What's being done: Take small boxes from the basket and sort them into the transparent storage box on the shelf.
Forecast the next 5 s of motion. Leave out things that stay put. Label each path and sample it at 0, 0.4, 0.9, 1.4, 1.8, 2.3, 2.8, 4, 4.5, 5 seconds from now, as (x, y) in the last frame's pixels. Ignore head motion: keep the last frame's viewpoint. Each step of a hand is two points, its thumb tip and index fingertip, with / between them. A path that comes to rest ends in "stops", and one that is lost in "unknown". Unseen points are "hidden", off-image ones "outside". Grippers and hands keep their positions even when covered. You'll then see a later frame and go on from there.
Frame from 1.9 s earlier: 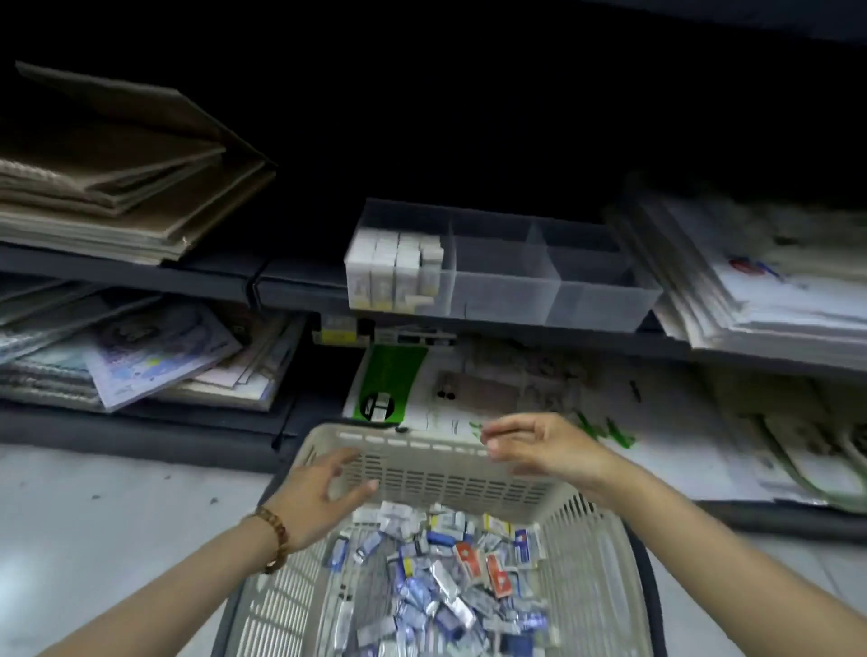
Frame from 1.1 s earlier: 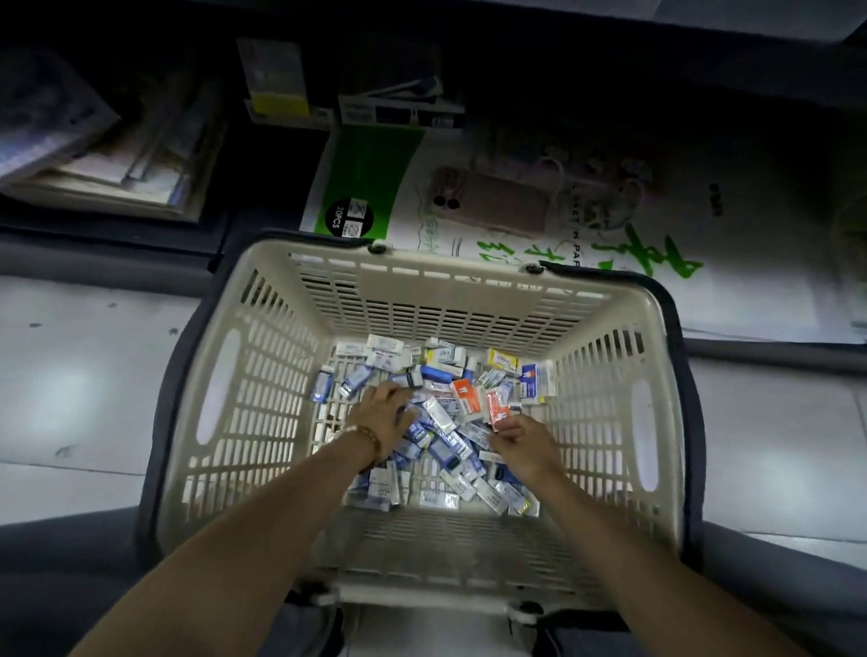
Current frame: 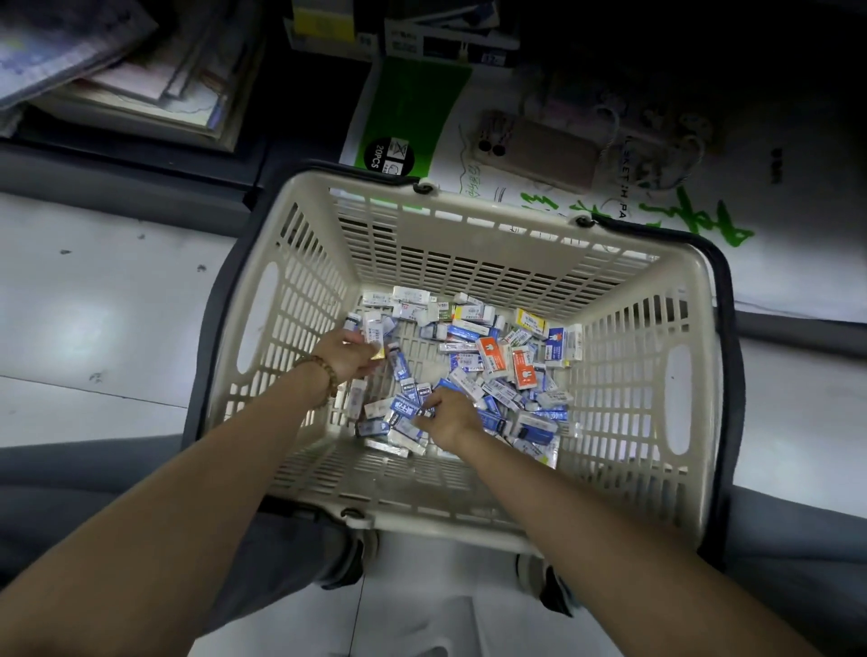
white eraser box with yellow end: (375, 337) (379, 336) (377, 345) (325, 285) (326, 287) (385, 244) (499, 59) outside outside outside
white eraser box with yellow end: hidden hidden (446, 355) (351, 313) (352, 317) (421, 276) (511, 77) outside outside outside
white eraser box with yellow end: (386, 447) (386, 447) (386, 447) (385, 448) (384, 454) (427, 398) (692, 144) outside outside outside
left hand: (375, 347)/(372, 346) (382, 356)/(372, 333) (391, 325)/(397, 340) (351, 286)/(345, 292) (351, 286)/(346, 300) (417, 263)/(419, 263) (550, 25)/(524, 102) unknown
right hand: (415, 414)/(427, 408) (425, 419)/(434, 404) (447, 365)/(452, 362) (383, 430)/(382, 440) (375, 445)/(385, 456) (433, 390)/(423, 396) (839, 50)/(695, 45) outside unknown

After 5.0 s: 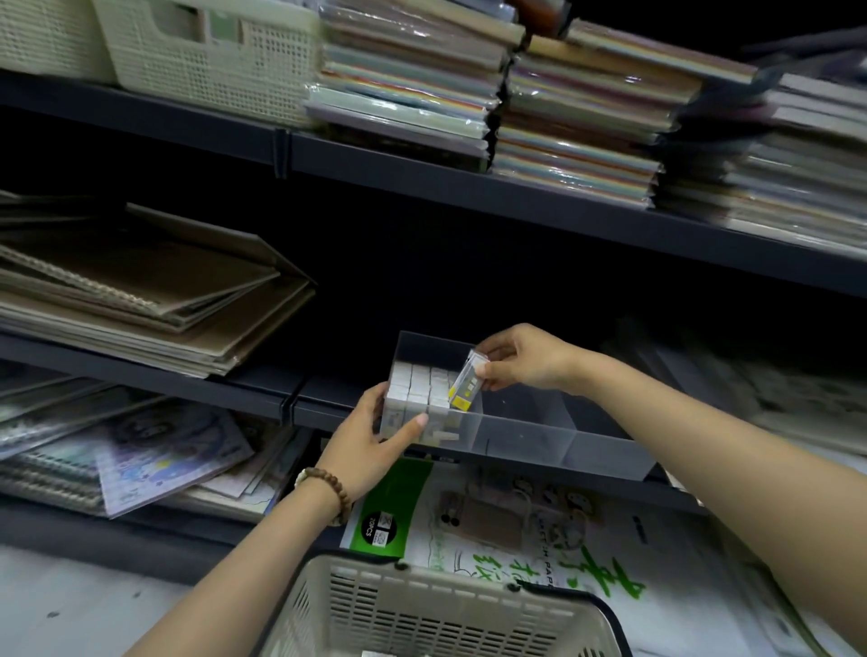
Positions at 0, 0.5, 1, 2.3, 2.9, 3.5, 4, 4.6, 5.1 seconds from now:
white eraser box with yellow end: (467, 378) (455, 398) (461, 407) stops
white eraser box with yellow end: (469, 381) (455, 402) (459, 414) stops
white eraser box with yellow end: (470, 383) (454, 407) (457, 423) stops
left hand: (424, 419)/(390, 376) (432, 419)/(395, 374) (436, 441)/(393, 382) outside outside outside outside outside outside
right hand: (479, 372)/(477, 358) (454, 402)/(454, 373) (457, 437)/(458, 383) outside outside outside outside outside outside

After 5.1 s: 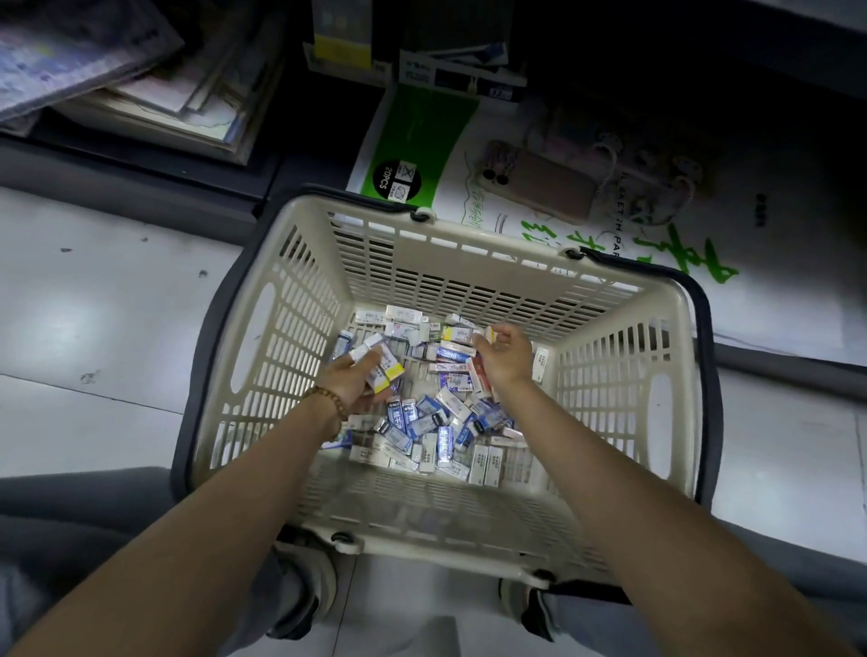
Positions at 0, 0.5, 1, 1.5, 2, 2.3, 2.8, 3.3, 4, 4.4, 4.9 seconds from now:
white eraser box with yellow end: (370, 371) (384, 370) (430, 244) (543, 164) (533, 157) (590, 165) (605, 57) outside outside outside outside
white eraser box with yellow end: (386, 359) (400, 358) (462, 233) (612, 169) (645, 160) (629, 160) (650, 23) outside outside outside outside
white eraser box with yellow end: (463, 335) (496, 325) (512, 205) (626, 180) (657, 170) (643, 164) (672, 30) outside outside outside outside
left hand: (382, 353)/(384, 362) (399, 351)/(401, 361) (429, 158)/(470, 221) (696, 211)/(679, 129) (667, 18)/(633, 125) (746, 119)/(693, 143) (722, 19)/outside unknown
right hand: (474, 333)/(488, 330) (509, 331)/(497, 332) (545, 216)/(526, 215) (690, 79)/(696, 106) (763, 54)/(703, 57) (754, 58)/(707, 43) outside unknown

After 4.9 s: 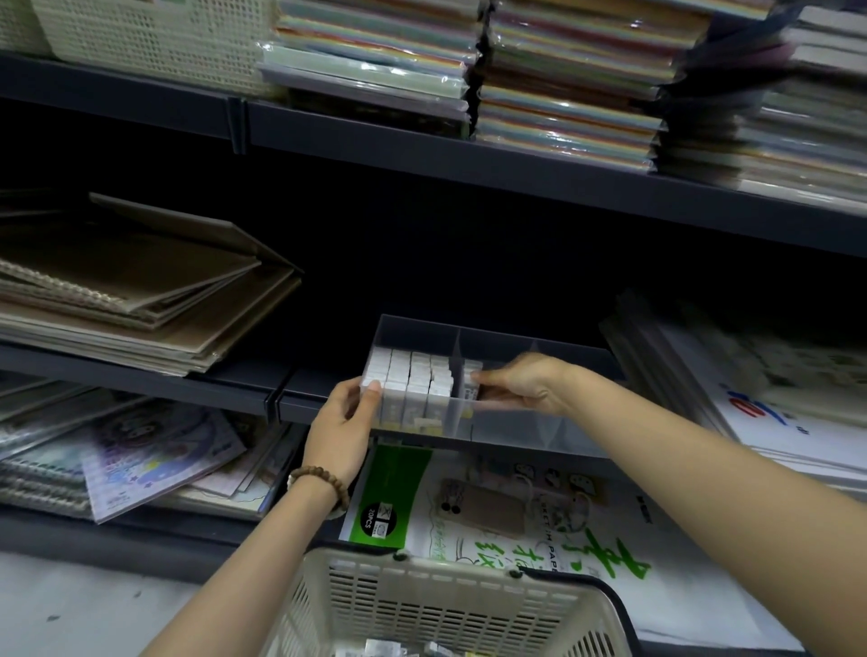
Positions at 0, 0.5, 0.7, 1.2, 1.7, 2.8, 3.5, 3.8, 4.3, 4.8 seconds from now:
left hand: (373, 381)/(369, 375) (370, 506)/(358, 461) (367, 624)/(357, 578) outside outside outside outside outside outside outside
right hand: (468, 378)/(474, 390) (536, 445)/(527, 426) (525, 587)/(518, 571) outside outside/(445, 654) outside outside outside outside outside

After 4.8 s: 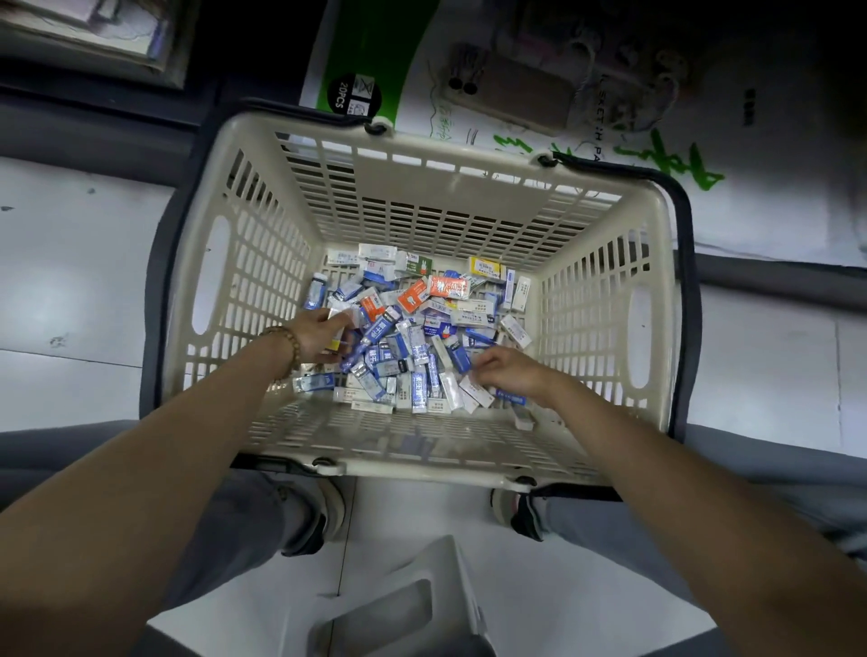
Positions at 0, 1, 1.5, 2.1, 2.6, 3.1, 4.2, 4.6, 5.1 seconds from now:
white eraser box with yellow end: (337, 329) (204, 211) (202, 209) (205, 207) (212, 210) (237, 174) (258, 225) (260, 134) hidden
white eraser box with yellow end: hidden hidden hidden hidden (396, 283) (343, 197) (296, 214) (329, 130) outside
white eraser box with yellow end: hidden hidden hidden hidden hidden hidden (375, 281) (440, 257) hidden
left hand: (352, 311)/(355, 329) (211, 186)/(225, 223) (211, 187)/(212, 231) (211, 186)/(208, 230) (212, 188)/(223, 230) (235, 146)/(270, 177) (294, 203)/(300, 208) (330, 150)/(319, 148) unknown
right hand: (467, 379)/(467, 370) (406, 336)/(418, 329) (419, 309)/(413, 294) (411, 355)/(418, 326) (392, 292)/(401, 283) (361, 206)/(366, 209) (365, 290)/(380, 278) (428, 256)/(430, 247) unknown

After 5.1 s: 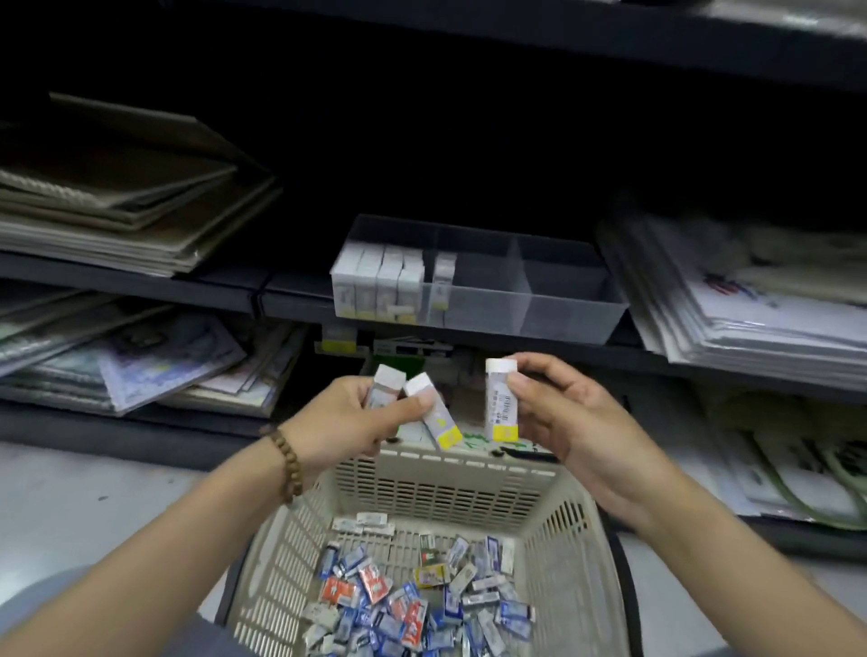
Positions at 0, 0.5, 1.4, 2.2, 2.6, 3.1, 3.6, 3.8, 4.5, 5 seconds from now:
white eraser box with yellow end: (383, 389) (430, 388) (469, 392) (461, 256) (460, 262) (449, 277) (445, 282) (445, 282) (445, 282) hidden
white eraser box with yellow end: (433, 412) (469, 393) (478, 396) (463, 257) (461, 263) (448, 282) (444, 291) (444, 291) (444, 291) hidden
white eraser box with yellow end: (503, 400) (483, 403) (485, 399) (464, 257) (461, 263) (446, 289) (442, 302) (442, 302) (442, 302) hidden
left hand: (433, 393)/(427, 417) (485, 394)/(479, 408) (496, 403)/(505, 382) (399, 261)/(383, 232) (377, 276)/(332, 260) (386, 283)/(334, 259) (389, 313)/(332, 270) (397, 413)/(356, 352) (376, 607)/(370, 603) (399, 611)/(403, 588)
right hand: (508, 384)/(491, 365) (485, 385)/(481, 369) (491, 381)/(482, 359) (473, 238)/(463, 237) (463, 247)/(466, 239) (444, 273)/(453, 264) (461, 262)/(465, 240) (493, 347)/(485, 332) (467, 605)/(471, 596) (414, 613)/(422, 587)

